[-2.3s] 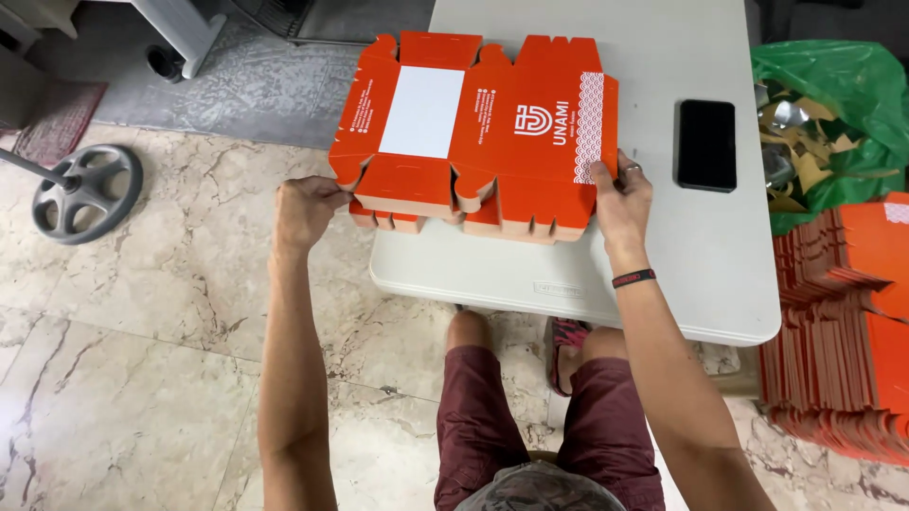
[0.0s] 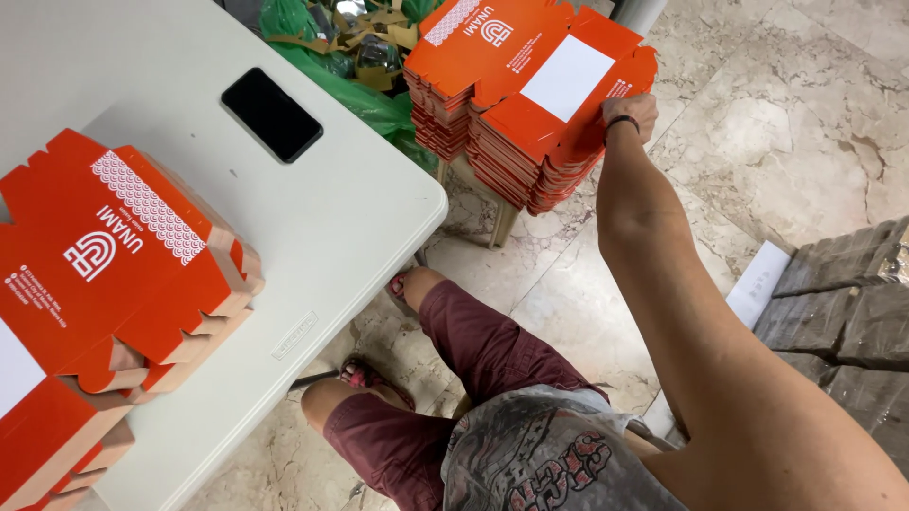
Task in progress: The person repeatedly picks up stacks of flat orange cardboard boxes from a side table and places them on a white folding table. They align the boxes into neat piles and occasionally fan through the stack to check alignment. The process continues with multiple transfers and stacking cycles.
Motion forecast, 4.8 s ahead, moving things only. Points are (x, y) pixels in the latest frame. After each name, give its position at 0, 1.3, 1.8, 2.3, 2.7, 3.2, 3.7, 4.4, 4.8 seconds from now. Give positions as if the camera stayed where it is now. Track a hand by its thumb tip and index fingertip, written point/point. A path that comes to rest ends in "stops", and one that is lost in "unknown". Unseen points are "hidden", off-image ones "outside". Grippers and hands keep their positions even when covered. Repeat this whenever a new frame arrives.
stack of flat orange cardboard boxes: (533, 64) (589, 27) (621, 249) (406, 268) outside outside outside hidden outside
right hand: (609, 108)/(625, 107) (650, 8)/outside unknown

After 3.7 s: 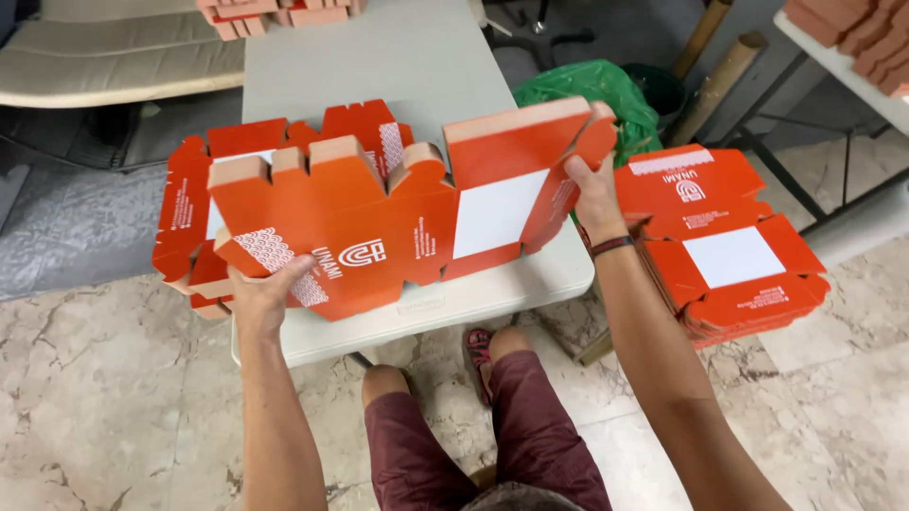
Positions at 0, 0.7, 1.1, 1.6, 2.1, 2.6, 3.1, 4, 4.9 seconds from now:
stack of flat orange cardboard boxes: (426, 220) (432, 275) (441, 477) (423, 469) (426, 470) (422, 490) (421, 501) (419, 506) outside
left hand: (320, 259)/(279, 224) (313, 348)/(285, 331) (343, 500)/outside (323, 506)/(320, 488) (323, 508)/(332, 503) (312, 500)/(276, 481) (350, 458)/(377, 460) (312, 450)/(328, 495) (317, 482)/outside
right hand: (566, 156)/(587, 120) (579, 258)/(585, 243) (491, 413)/(546, 433) (433, 365)/(435, 343) (399, 361)/(443, 370) (392, 400)/(434, 385) (377, 502)/(424, 442) (527, 399)/(486, 413) (507, 508)/(487, 493)

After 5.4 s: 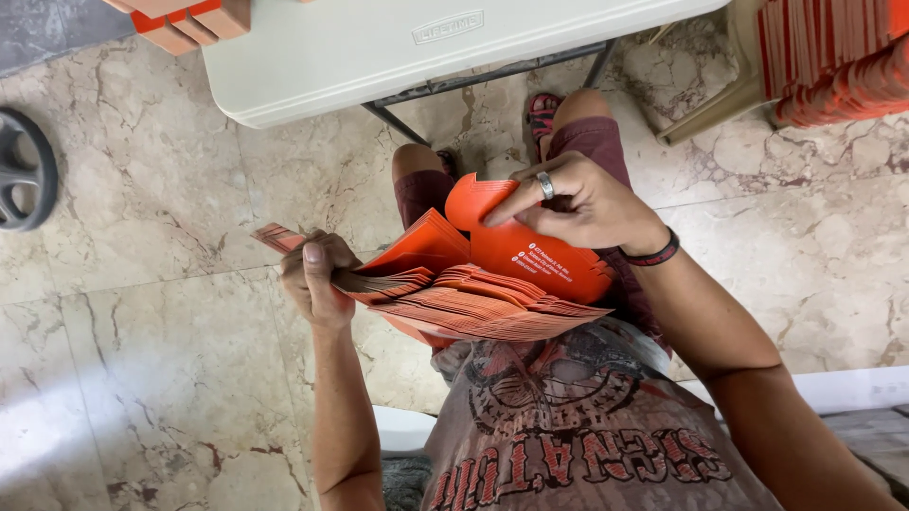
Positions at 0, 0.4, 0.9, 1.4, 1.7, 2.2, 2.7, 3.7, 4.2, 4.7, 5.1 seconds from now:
stack of flat orange cardboard boxes: (447, 284) (441, 285) (442, 286) (440, 280) (437, 283) (439, 283) (443, 284) (442, 279) (438, 278) stops
right hand: (513, 218)/(488, 224) (523, 311)/(486, 251) (524, 294)/(494, 248) (510, 218)/(488, 219) (534, 280)/(487, 246) (523, 314)/(484, 257) (526, 309)/(484, 258) (514, 308)/(475, 241) (508, 227)/(480, 224) (508, 320)/(467, 239) (501, 307)/(469, 239)

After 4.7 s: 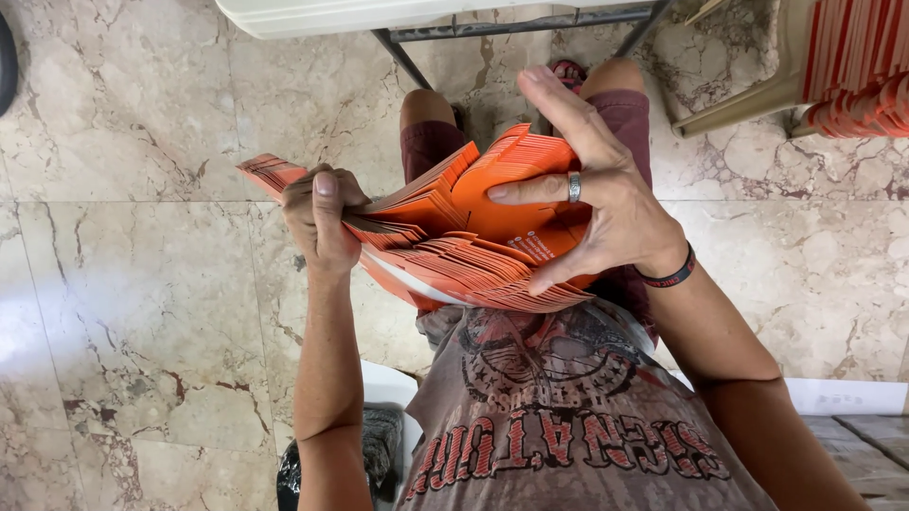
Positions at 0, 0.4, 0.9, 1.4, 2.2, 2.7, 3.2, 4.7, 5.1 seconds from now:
left hand: (323, 176)/(359, 218) (325, 176)/(359, 220) (325, 175)/(360, 219) (330, 173)/(360, 219) (330, 176)/(363, 220) (331, 172)/(361, 219) (333, 170)/(363, 215) stops
right hand: (525, 289)/(495, 195) (520, 274)/(498, 196) (519, 268)/(498, 200) (530, 189)/(480, 198) (515, 278)/(496, 202) (519, 192)/(476, 199) (496, 277)/(484, 202) (494, 276)/(481, 208) (499, 267)/(485, 206)

